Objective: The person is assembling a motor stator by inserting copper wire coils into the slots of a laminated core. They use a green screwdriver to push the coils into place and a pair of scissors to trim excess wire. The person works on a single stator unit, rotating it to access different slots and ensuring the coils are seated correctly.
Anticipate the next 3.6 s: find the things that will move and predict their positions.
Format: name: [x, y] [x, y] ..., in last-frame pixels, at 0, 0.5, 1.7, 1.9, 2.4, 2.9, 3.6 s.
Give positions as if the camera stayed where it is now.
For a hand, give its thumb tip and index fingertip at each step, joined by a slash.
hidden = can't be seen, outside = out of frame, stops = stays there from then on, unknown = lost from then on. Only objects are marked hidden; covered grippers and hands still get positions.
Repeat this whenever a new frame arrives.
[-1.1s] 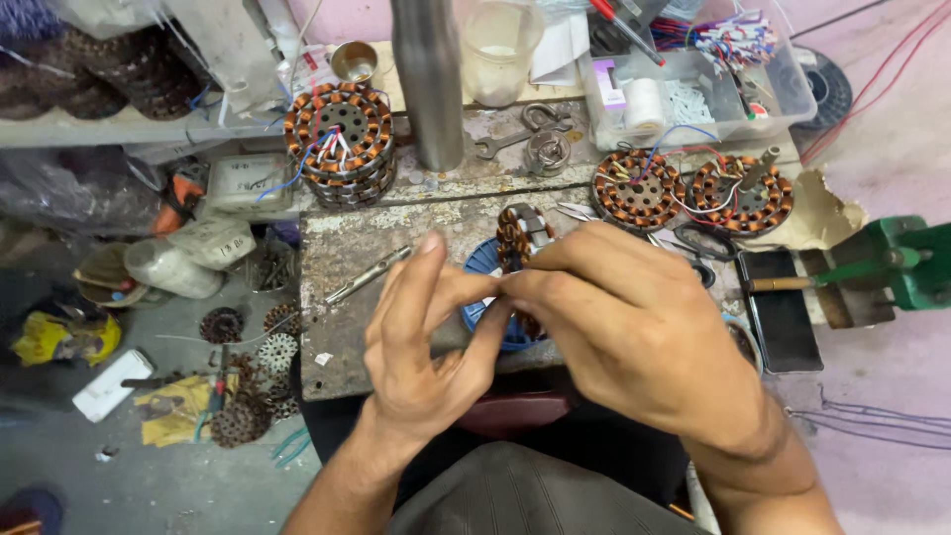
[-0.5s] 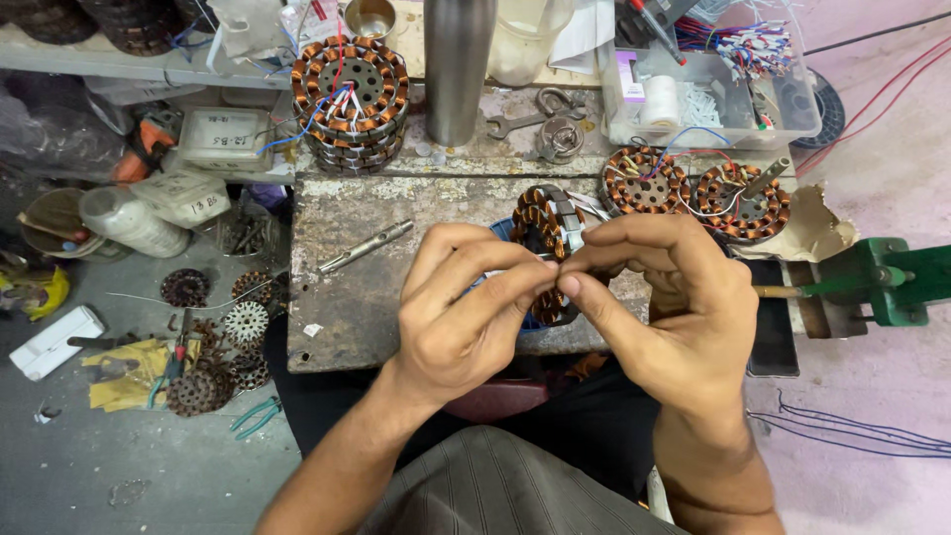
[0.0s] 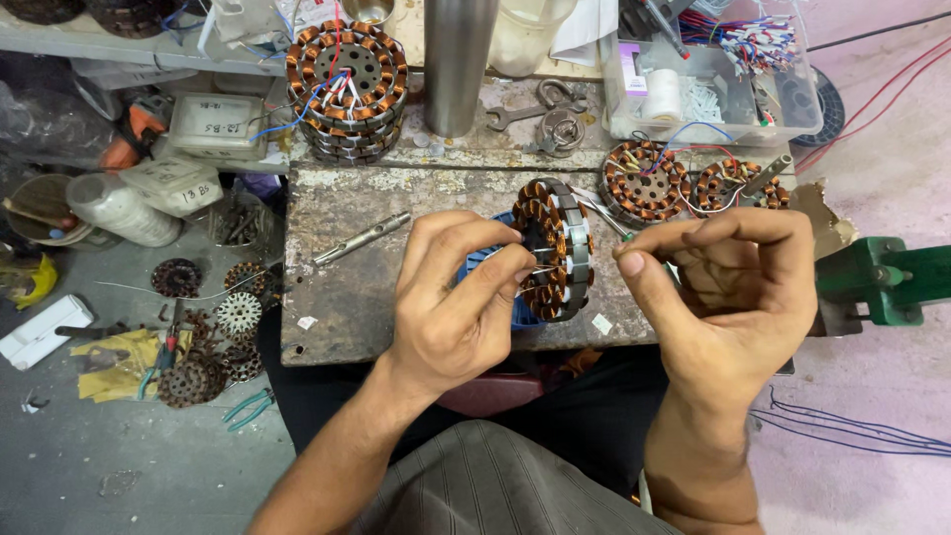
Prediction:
left hand: [520, 265]/[523, 250] [504, 266]/[514, 252] [577, 335]/[573, 233] [596, 312]/[613, 246] [592, 317]/[600, 244] [531, 304]/[526, 290] [549, 317]/[544, 277]
right hand: [630, 252]/[705, 240] [631, 258]/[674, 236] [621, 271]/[622, 261] [684, 255]/[685, 250] [725, 271]/[744, 248] [610, 340]/[624, 325] [586, 303]/[612, 278]

